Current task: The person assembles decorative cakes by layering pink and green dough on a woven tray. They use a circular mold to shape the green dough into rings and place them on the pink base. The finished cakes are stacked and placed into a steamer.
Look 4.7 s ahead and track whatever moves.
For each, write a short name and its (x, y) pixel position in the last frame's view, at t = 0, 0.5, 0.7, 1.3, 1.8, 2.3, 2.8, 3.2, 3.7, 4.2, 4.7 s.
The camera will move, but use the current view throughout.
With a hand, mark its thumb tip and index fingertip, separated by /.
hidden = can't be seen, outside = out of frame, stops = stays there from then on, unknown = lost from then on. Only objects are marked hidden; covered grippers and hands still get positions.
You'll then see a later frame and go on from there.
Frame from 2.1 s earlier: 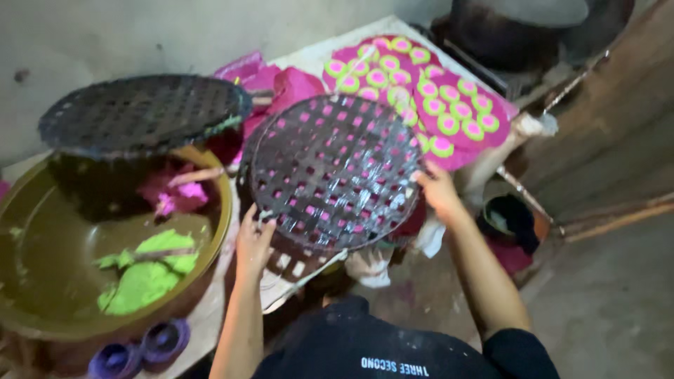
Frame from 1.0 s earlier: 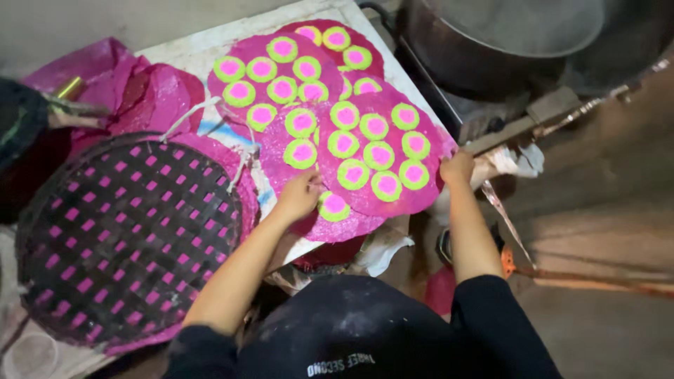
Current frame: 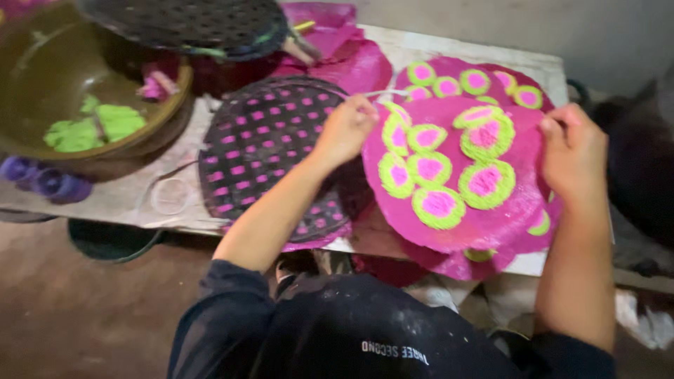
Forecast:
dark woven tray with blue rim: (184, 21) (184, 21) (184, 21) (184, 21) (184, 21) (184, 21) (184, 21) (178, 11) (179, 5) outside (284, 110)
pink sheet with cakes: (455, 174) (278, 160) (266, 154) stops
clear plastic mold cup: (55, 183) (55, 183) (55, 183) (63, 174) (171, 183) (271, 212) (258, 217) stops
dark purple mold cup: hidden hidden hidden hidden hidden (234, 132) (365, 155) (357, 147) (345, 142) (345, 142) hidden
left hand: (373, 118)/(370, 116) (214, 160)/(210, 157) (182, 170)/(171, 156) (96, 176)/(47, 167) (189, 203)/(156, 152) (249, 148)/(219, 101) (279, 113)/(258, 79) (131, 17)/(95, 8) outside outside (188, 143)/(175, 109)
right hand: (543, 122)/(546, 126) (366, 142)/(369, 143) (373, 139)/(378, 135) (388, 147)/(388, 141) (242, 174)/(235, 154) (280, 201)/(278, 193) (378, 152)/(381, 146) (363, 145)/(370, 133) (367, 146)/(372, 137) (342, 133)/(343, 122) (405, 137)/(408, 118)

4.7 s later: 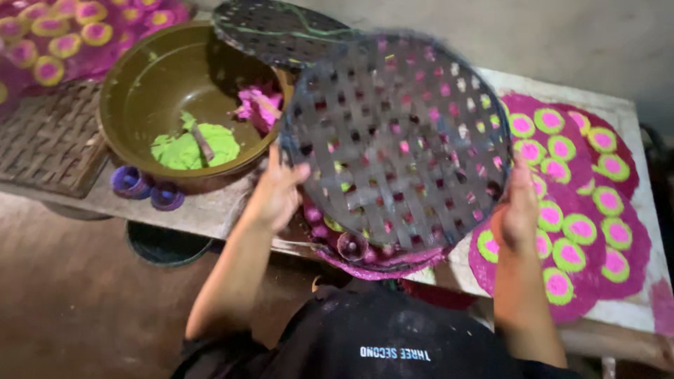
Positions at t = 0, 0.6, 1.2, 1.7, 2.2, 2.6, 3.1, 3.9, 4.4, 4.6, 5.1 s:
dark woven tray with blue rim: (396, 142) (382, 188) (373, 186) stops
pink sheet with cakes: (542, 247) (542, 247) (548, 229) (533, 235) (558, 233) (539, 203) (381, 186) (385, 187) (375, 183) (379, 181) (384, 186)
translucent purple mold cup: (166, 196) (166, 196) (166, 196) (166, 196) (166, 196) (166, 196) (166, 196) (172, 199) (178, 216) (253, 209) (320, 210)
left hand: (305, 172)/(287, 135) (300, 208)/(282, 194) (505, 209)/(512, 196) (489, 184)/(478, 170) (514, 178)/(535, 169) (460, 138)/(475, 113) (303, 183)/(300, 147) (187, 201)/(150, 194) (196, 218)/(159, 205) (267, 221)/(242, 190) (329, 224)/(314, 190)
right hand: (520, 176)/(517, 155) (454, 209)/(474, 191) (604, 272)/(612, 275) (579, 289)/(585, 294) (630, 261)/(632, 251) (655, 195)/(652, 180) (465, 179)/(463, 171) (455, 188)/(460, 177) (374, 282)/(376, 261) (380, 274)/(379, 264) (393, 275)/(390, 263)

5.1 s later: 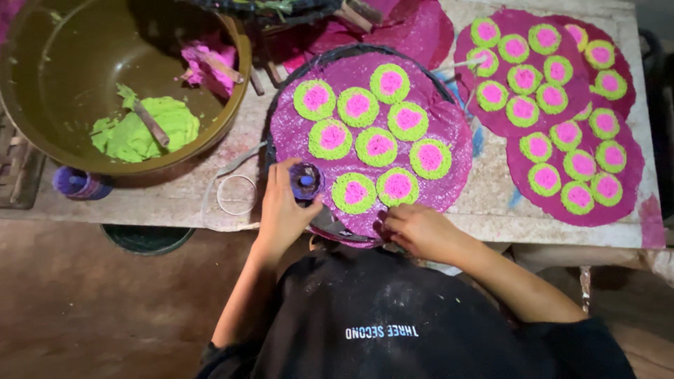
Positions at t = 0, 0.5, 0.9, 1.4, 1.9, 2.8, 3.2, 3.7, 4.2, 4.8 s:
dark woven tray with green strings: (269, 8) (269, 8) (269, 8) (269, 8) (269, 8) outside (382, 58) (370, 149) (363, 138) (363, 138)
translucent purple mold cup: (305, 181) (307, 181) (309, 182) (329, 131) (432, 75) (445, 119) hidden hidden hidden hidden
pink mold cup: hidden hidden hidden (320, 147) (348, 62) (348, 62) hidden hidden hidden hidden
left hand: (319, 196)/(297, 160) (320, 195)/(298, 159) (321, 199)/(298, 155) (317, 199)/(276, 147) (260, 184)/(230, 156) outside (257, 129)/(249, 90) (284, 192)/(266, 171) (273, 212)/(243, 204) (536, 142)/(535, 127)
right hand: (393, 242)/(388, 229) (418, 235)/(416, 230) (354, 194)/(349, 168) (337, 121)/(332, 112) (446, 69)/(442, 58) (474, 128)/(477, 112) (514, 118)/(516, 90) (462, 166)/(478, 149) (494, 172)/(507, 155) (597, 80)/(597, 78)

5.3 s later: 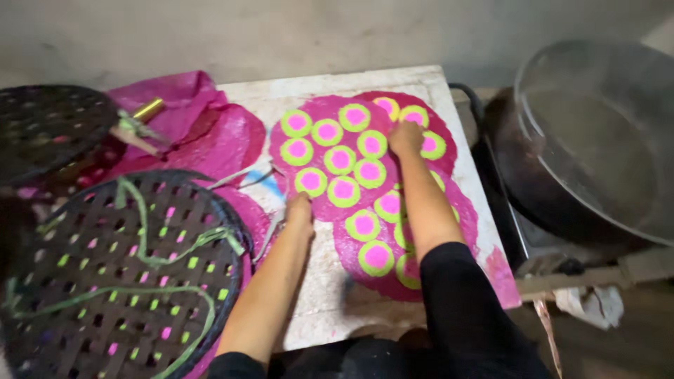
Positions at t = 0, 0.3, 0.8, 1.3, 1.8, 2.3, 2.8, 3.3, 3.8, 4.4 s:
pink sheet with cakes: (337, 156) (324, 146) (335, 148) (343, 149) (329, 131) (81, 219) (119, 281) (131, 271) stops
left hand: (307, 195)/(312, 199) (297, 188)/(290, 185) (308, 187)/(305, 191) (307, 172)/(301, 161) (204, 127)/(208, 104) outside outside/(0, 366) outside outside outside
right hand: (392, 127)/(399, 131) (383, 113)/(386, 102) (387, 100)/(386, 98) (395, 102)/(396, 102) (382, 58)/(388, 58) (158, 125)/(160, 120) (195, 196)/(200, 191) (195, 216)/(193, 209) (204, 227)/(206, 222) (292, 214)/(290, 224)

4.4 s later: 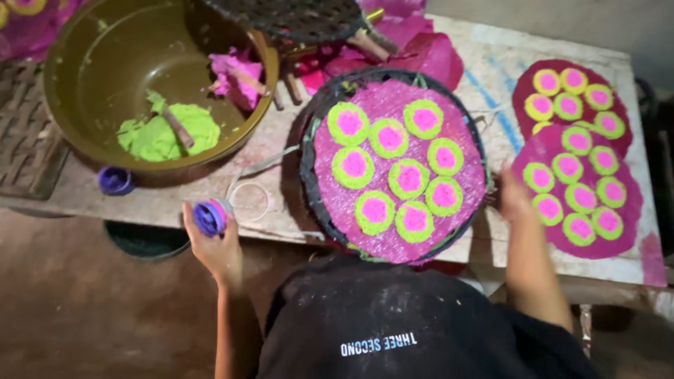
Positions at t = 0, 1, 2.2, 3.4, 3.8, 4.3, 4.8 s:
open-weave bamboo tray: (290, 16) (290, 16) (290, 16) (290, 16) (274, 28) outside (426, 116)
blue-violet mold cup: (209, 218) (304, 233) (343, 196) (463, 114) (461, 124) stops
left hand: (228, 217)/(185, 204) (314, 242)/(311, 219) (350, 222)/(314, 147) (225, 45)/(206, 35) (238, 35)/(233, 23) (183, 3)/outside (335, 172)/(326, 133)
right hand: (505, 161)/(485, 171) (464, 205)/(460, 192) (384, 193)/(377, 169) (481, 113)/(489, 97) (492, 154)/(499, 137) (469, 136)/(471, 117) (523, 172)/(548, 140)

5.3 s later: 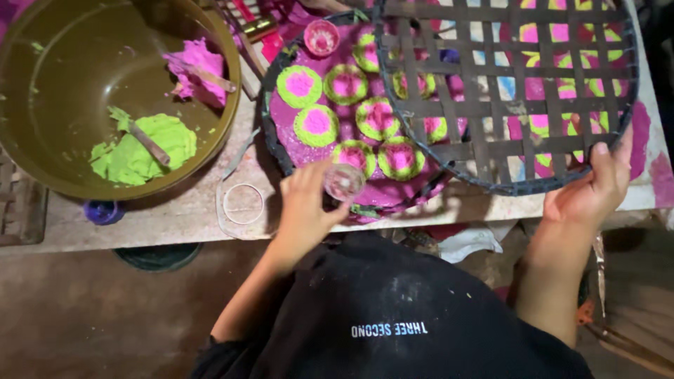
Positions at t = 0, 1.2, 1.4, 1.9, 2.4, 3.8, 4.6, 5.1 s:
open-weave bamboo tray: (505, 79) (373, 112) stops
pink sheet with cakes: (579, 137) (579, 137) (579, 137) (579, 137) (574, 132) (389, 100) (366, 100) (366, 100)
blue-violet mold cup: (102, 211) (102, 211) (102, 211) (102, 211) (102, 211) (102, 211) (97, 173) (248, 179)
left hand: (348, 203)/(332, 156) (285, 157)/(265, 135) (279, 162)/(258, 141) (453, 198)/(450, 184) (507, 134)/(496, 125) (278, 122)/(273, 125) (118, 173)/(64, 174) (263, 198)/(190, 149)
right hand: (596, 141)/(626, 96) (463, 149)/(488, 121) (471, 153)/(496, 126) (626, 148)/(629, 140) (641, 124)/(652, 125) outside (509, 69)/(514, 59) (349, 179)/(339, 128)

